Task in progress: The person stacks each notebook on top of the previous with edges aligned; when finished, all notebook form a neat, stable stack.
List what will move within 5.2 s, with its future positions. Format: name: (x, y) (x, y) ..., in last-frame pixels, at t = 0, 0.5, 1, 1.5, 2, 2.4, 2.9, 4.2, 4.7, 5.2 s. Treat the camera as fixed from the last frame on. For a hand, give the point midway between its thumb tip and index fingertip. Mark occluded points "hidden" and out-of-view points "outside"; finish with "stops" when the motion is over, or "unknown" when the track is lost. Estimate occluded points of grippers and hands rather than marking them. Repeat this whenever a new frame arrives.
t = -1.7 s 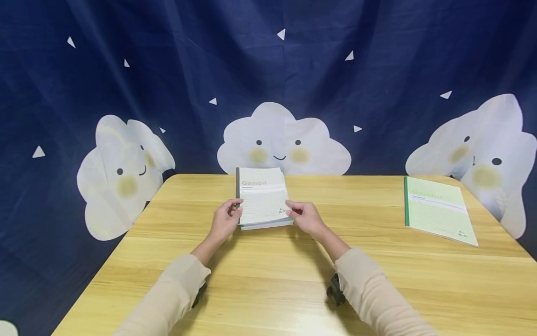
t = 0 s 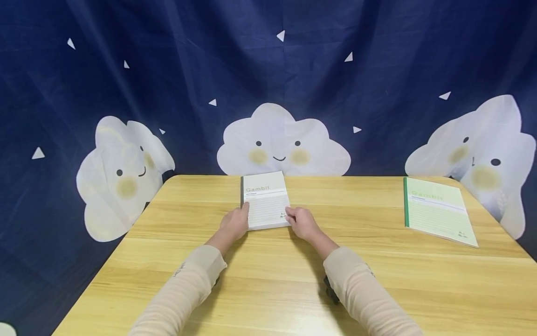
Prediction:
green notebook: (438, 210) (438, 210) (438, 210) (438, 210) (438, 210) (438, 209) (438, 208) (415, 215) (405, 216) (393, 216)
left hand: (244, 212) (255, 203) (287, 212) (314, 215) (341, 220) (362, 225) (376, 230) unknown
right hand: (284, 214) (301, 210) (343, 212) (387, 222) (421, 231) (439, 236) (449, 240) (415, 250) (406, 253) (399, 252)

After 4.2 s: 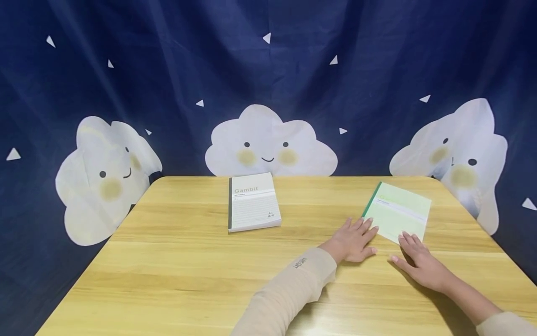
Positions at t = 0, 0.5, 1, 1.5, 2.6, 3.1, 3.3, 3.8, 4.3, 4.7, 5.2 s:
green notebook: (397, 213) (388, 214) (376, 214) (356, 214) (328, 218) (321, 222) (322, 223) (322, 223) (323, 223) (324, 219) (313, 211)
right hand: (397, 247) (389, 250) (382, 250) (368, 249) (342, 256) (339, 251) (349, 231) (347, 242) (343, 243) (344, 238) (338, 228)

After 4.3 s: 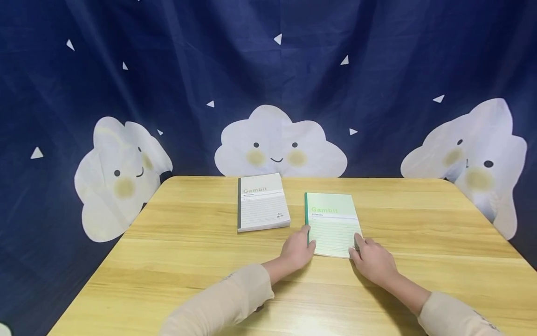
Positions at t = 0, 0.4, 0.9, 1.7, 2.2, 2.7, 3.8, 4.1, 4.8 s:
green notebook: (332, 224) (333, 220) (323, 212) (286, 201) (270, 200) (262, 199) stops
left hand: (312, 235) (313, 227) (302, 221) (266, 218) (249, 215) (241, 215) (239, 214) stops
right hand: (352, 245) (354, 240) (347, 230) (308, 213) (289, 211) (279, 208) (283, 210) (283, 211) (282, 215)

